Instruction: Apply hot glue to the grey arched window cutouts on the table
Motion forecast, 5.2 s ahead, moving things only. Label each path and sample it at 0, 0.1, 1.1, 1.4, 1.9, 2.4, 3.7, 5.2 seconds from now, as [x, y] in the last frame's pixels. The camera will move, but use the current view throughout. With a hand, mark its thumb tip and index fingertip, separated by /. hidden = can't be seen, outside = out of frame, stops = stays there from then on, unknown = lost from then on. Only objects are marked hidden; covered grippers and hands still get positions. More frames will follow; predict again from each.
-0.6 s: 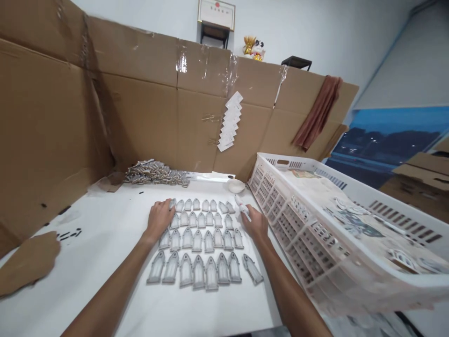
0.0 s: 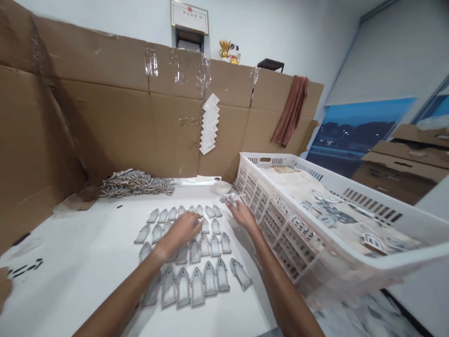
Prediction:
white hot glue gun: [231, 198] [231, 198] [226, 195] [225, 196] [225, 196] [225, 195] [225, 184] [225, 180]
left hand: [200, 219]/[200, 218] [210, 220]/[209, 219] [218, 219]/[216, 212] [216, 219]/[217, 212] [216, 219]/[217, 213] [216, 219]/[217, 213] [216, 219]/[216, 213] [218, 215]/[218, 210]
right hand: [228, 203]/[230, 204] [227, 201]/[228, 205] [225, 199]/[230, 206] [223, 199]/[230, 207] [222, 199]/[229, 207] [222, 199]/[229, 207] [225, 188]/[230, 190] [231, 193]/[232, 196]

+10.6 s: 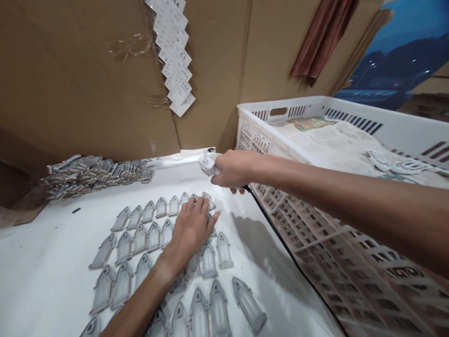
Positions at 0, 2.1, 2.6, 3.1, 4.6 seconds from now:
white hot glue gun: [210, 165] [217, 192] [218, 192] [218, 191] hidden
left hand: [216, 212]/[210, 202] [204, 214]/[207, 203] [205, 215]/[207, 202] [205, 214]/[207, 203] [192, 217]/[196, 207]
right hand: [218, 184]/[224, 188] [213, 193]/[224, 212] [216, 193]/[227, 210] [209, 194]/[225, 209] unknown

